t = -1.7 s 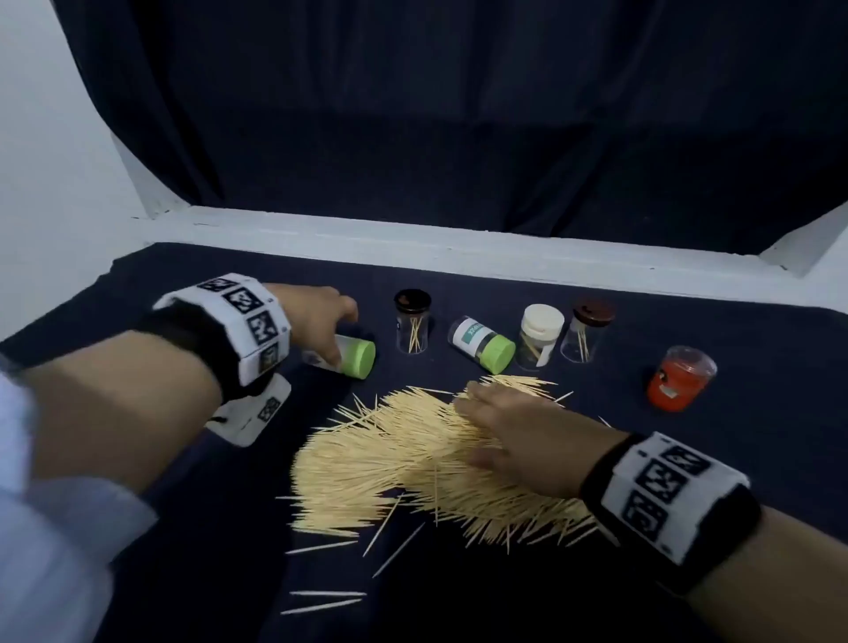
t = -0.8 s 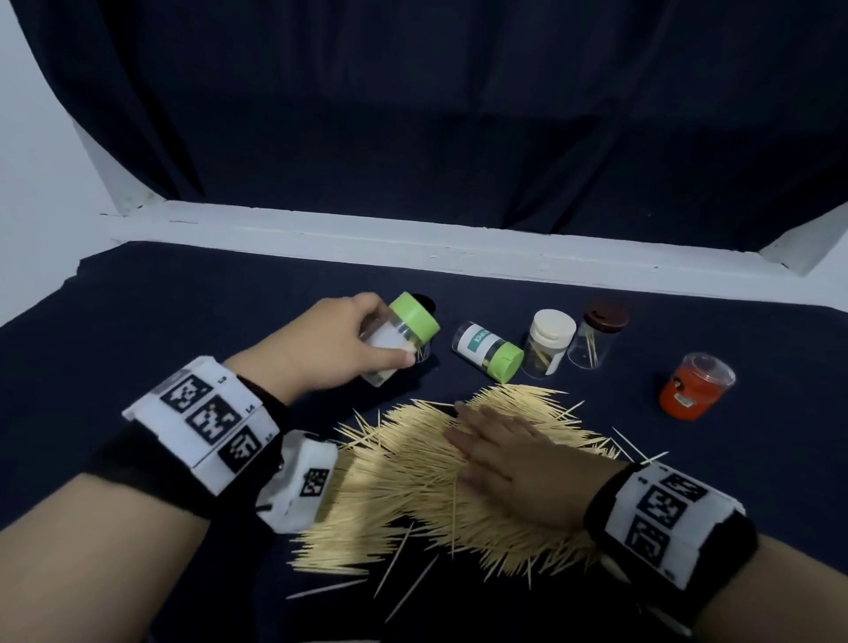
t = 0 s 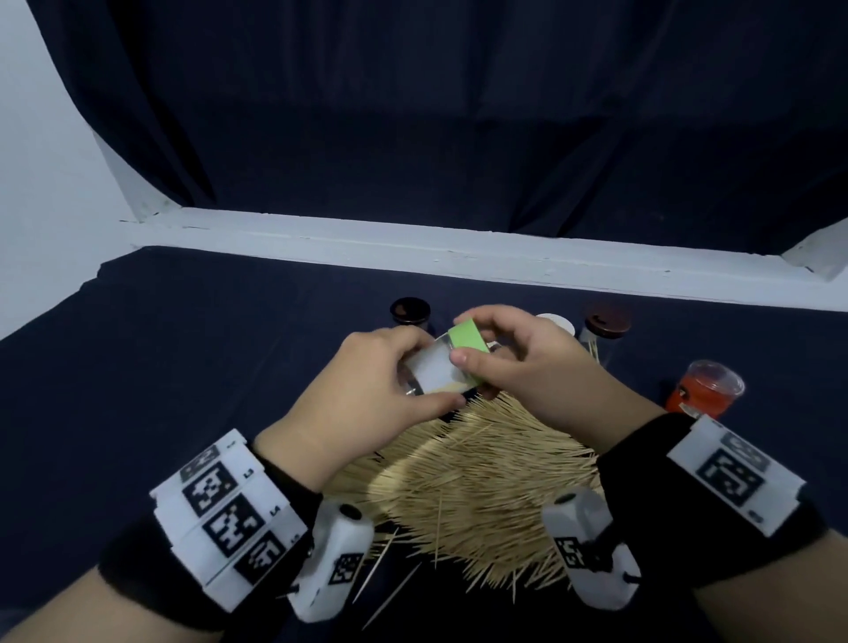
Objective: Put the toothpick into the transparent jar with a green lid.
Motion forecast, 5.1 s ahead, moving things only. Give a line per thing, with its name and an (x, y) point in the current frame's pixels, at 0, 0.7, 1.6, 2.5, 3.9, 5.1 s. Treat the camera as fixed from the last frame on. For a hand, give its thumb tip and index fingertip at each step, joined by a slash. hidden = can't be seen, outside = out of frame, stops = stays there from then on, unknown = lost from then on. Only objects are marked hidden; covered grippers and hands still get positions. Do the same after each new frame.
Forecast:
transparent plastic jar: (435, 367) (492, 357) (450, 378) (410, 395) (422, 387) (437, 390)
green jar lid: (469, 343) (638, 367) (783, 506) (783, 506) hidden hidden
bunch of toothpicks: hidden hidden hidden (487, 445) (458, 383) (451, 388)
left hand: (471, 402)/(449, 356) (521, 391)/(507, 336) (485, 412)/(459, 360) (440, 424)/(415, 380) (446, 416)/(431, 367) (475, 426)/(443, 377)
right hand: (446, 352)/(447, 326) (615, 395)/(608, 340) (560, 549)/(546, 426) (488, 474)/(481, 431) (499, 370)/(484, 365) (467, 379)/(463, 377)

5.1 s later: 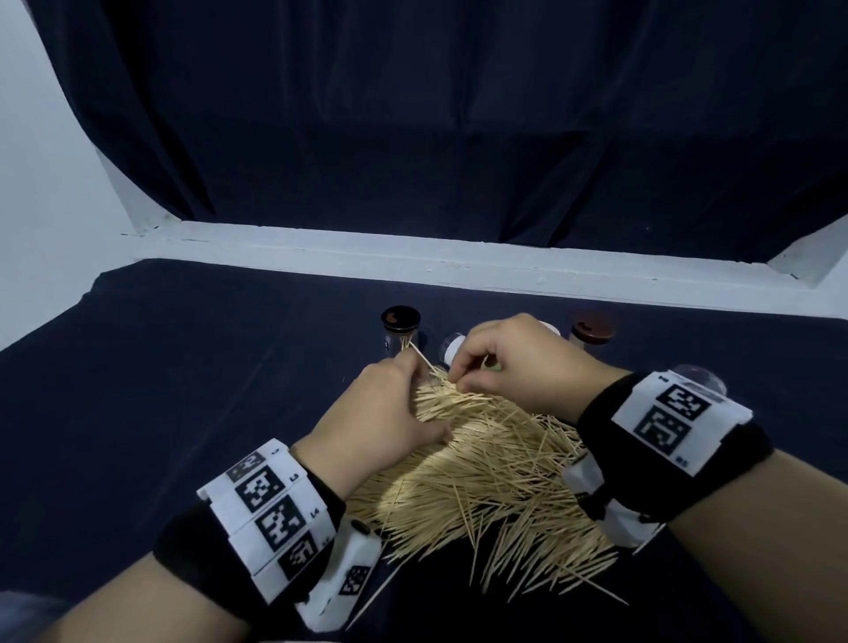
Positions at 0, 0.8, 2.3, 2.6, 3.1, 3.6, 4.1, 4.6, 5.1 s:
transparent plastic jar: (424, 395) (425, 392) (428, 393) (425, 385) (423, 372) (433, 378) (420, 365) (418, 365) (426, 373)
bunch of toothpicks: (437, 392) (441, 386) (445, 390) (441, 384) (429, 371) (439, 379) (426, 368) (425, 365) (430, 373)
left hand: (460, 430)/(430, 383) (461, 422)/(434, 377) (468, 425)/(442, 374) (464, 419)/(434, 371) (458, 402)/(424, 359) (467, 417)/(434, 366) (457, 397)/(422, 353) (456, 395)/(419, 345) (464, 405)/(437, 356)
right hand: (452, 384)/(448, 382) (460, 379)/(445, 370) (451, 358)/(444, 334) (451, 352)/(449, 335) (453, 366)/(455, 348) (451, 347)/(454, 315) (449, 356)/(435, 354) (432, 386)/(436, 341) (445, 385)/(444, 369)

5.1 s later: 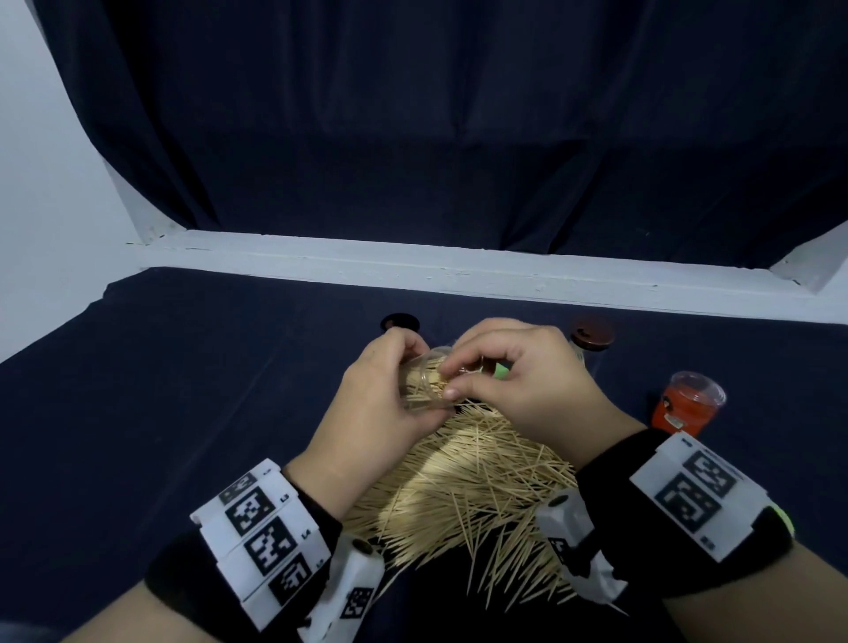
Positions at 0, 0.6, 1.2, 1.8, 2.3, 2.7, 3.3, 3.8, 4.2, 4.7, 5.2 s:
transparent plastic jar: (423, 381) (419, 375) (379, 376) (387, 392) (391, 396) (389, 397) (395, 390) (419, 405) (408, 397) stops
bunch of toothpicks: (427, 381) (425, 376) (383, 379) (392, 394) (398, 399) (396, 399) hidden hidden hidden hidden hidden
bunch of toothpicks: hidden hidden hidden hidden (446, 429) (450, 409) (443, 384) (433, 396) (433, 388) stops
left hand: (461, 412)/(434, 364) (448, 406)/(425, 357) (398, 409)/(377, 362) (407, 429)/(385, 382) (410, 431)/(390, 384) (405, 429)/(386, 382) (408, 420)/(391, 375) (440, 442)/(422, 375) (432, 432)/(408, 365) (438, 432)/(413, 372) (431, 429)/(410, 370)
right hand: (441, 393)/(440, 376) (451, 368)/(439, 364) (448, 446)/(458, 397) (446, 471)/(449, 437) (473, 446)/(457, 435) (467, 420)/(476, 422) (484, 385)/(469, 386) (475, 383)/(458, 382) (437, 408)/(432, 361) (462, 384)/(433, 373) (440, 386)/(432, 355)

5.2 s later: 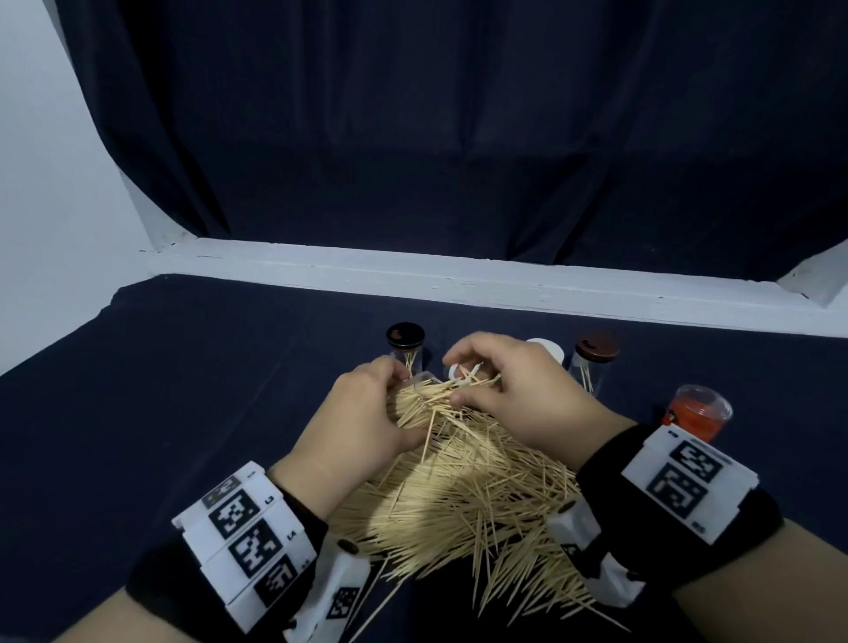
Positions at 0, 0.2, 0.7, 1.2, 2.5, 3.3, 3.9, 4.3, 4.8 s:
transparent plastic jar: (413, 402) (414, 402) (415, 400) (415, 395) (424, 400) (424, 391) (414, 388) (426, 386) (421, 385)
bunch of toothpicks: (432, 399) (427, 402) (425, 402) (426, 395) (429, 399) (428, 391) (416, 389) (433, 388) (427, 385)
left hand: (435, 438)/(414, 380) (441, 441)/(416, 379) (443, 438)/(419, 378) (444, 435)/(419, 380) (450, 440)/(429, 388) (452, 424)/(421, 370) (444, 416)/(418, 366) stops
right hand: (444, 396)/(437, 365) (451, 389)/(445, 387) (445, 393)/(431, 383) (458, 359)/(455, 340) (452, 387)/(440, 378) (436, 382)/(430, 366) (421, 397)/(411, 387) (461, 364)/(446, 355) (445, 384)/(439, 380)

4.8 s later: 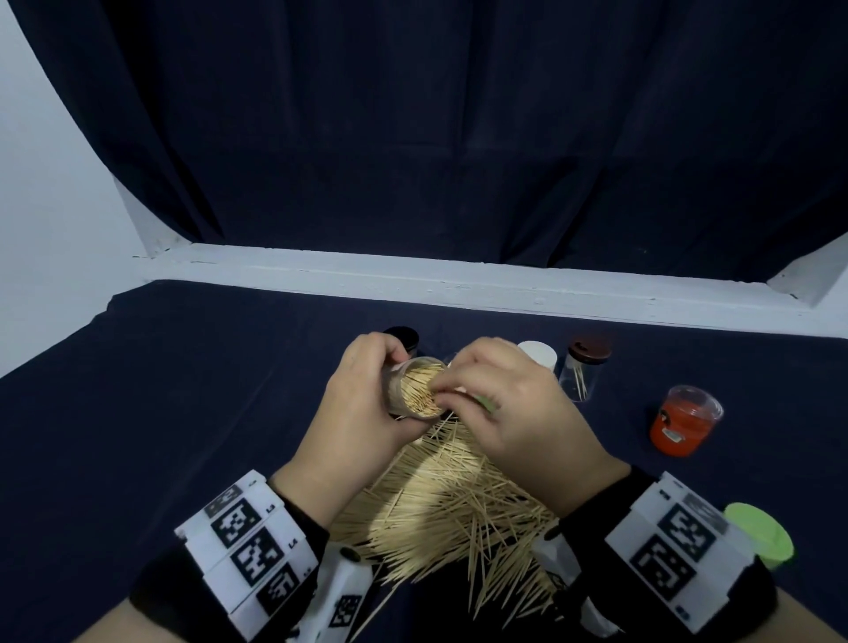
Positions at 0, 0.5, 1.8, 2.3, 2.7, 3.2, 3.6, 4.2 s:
transparent plastic jar: (415, 388) (413, 386) (356, 409) (372, 409) (393, 415) (402, 419) (408, 420) (405, 406)
bunch of toothpicks: (420, 388) (418, 388) (363, 412) (377, 412) hidden hidden hidden hidden
bunch of toothpicks: hidden hidden (406, 463) (421, 389) (416, 412) (410, 418) (426, 411) (414, 402)
left hand: (442, 417)/(412, 367) (434, 416)/(409, 364) (376, 444)/(345, 394) (382, 439)/(362, 394) (401, 447)/(391, 397) (419, 450)/(406, 398) (421, 453)/(403, 400) (429, 446)/(402, 390)
right hand: (438, 388)/(433, 383) (434, 388)/(428, 380) (445, 463)/(427, 468) (448, 406)/(454, 409) (466, 415)/(447, 413) (445, 417)/(415, 352) (426, 429)/(423, 380) (436, 395)/(424, 379)

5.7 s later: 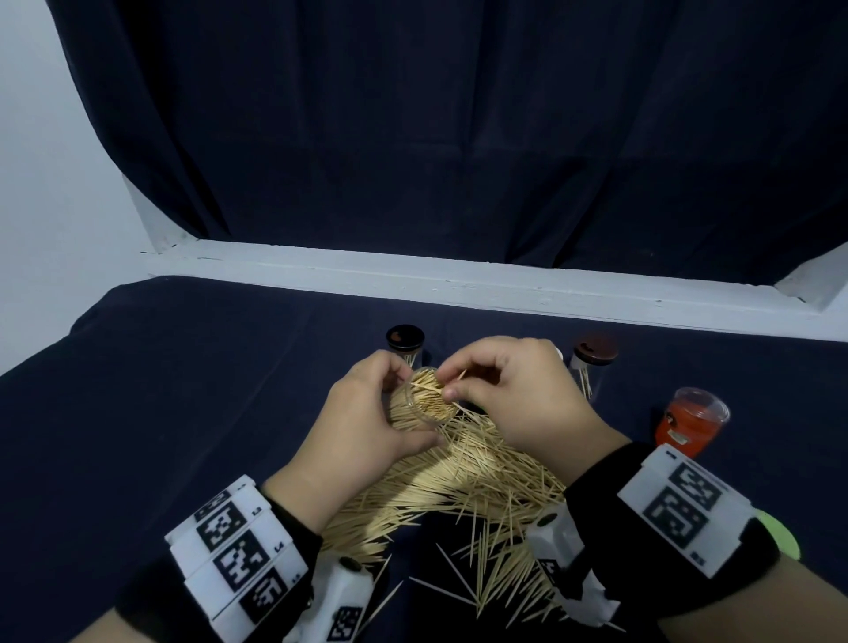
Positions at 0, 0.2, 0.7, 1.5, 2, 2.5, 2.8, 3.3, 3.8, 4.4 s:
transparent plastic jar: (419, 399) (418, 398) (415, 393) (414, 394) (416, 391) (411, 386) (407, 381) (412, 389) (350, 396) (350, 397)
bunch of toothpicks: (425, 396) (425, 395) (422, 390) (418, 393) (422, 390) (418, 390) (415, 386) (422, 390) (358, 399) (358, 401)
left hand: (450, 444)/(418, 387) (449, 443)/(417, 384) (447, 433)/(414, 378) (439, 428)/(418, 374) (451, 423)/(425, 370) (436, 413)/(415, 362) (429, 410)/(413, 358) (434, 414)/(409, 365) (376, 425)/(344, 381) (376, 430)/(344, 382)
right hand: (438, 389)/(432, 379) (438, 377)/(433, 372) (440, 382)/(450, 359) (426, 416)/(431, 398) (434, 404)/(440, 395) (430, 390)/(424, 385) (425, 392)/(416, 373) (443, 383)/(430, 364) (417, 499)/(432, 446) (431, 444)/(424, 433)

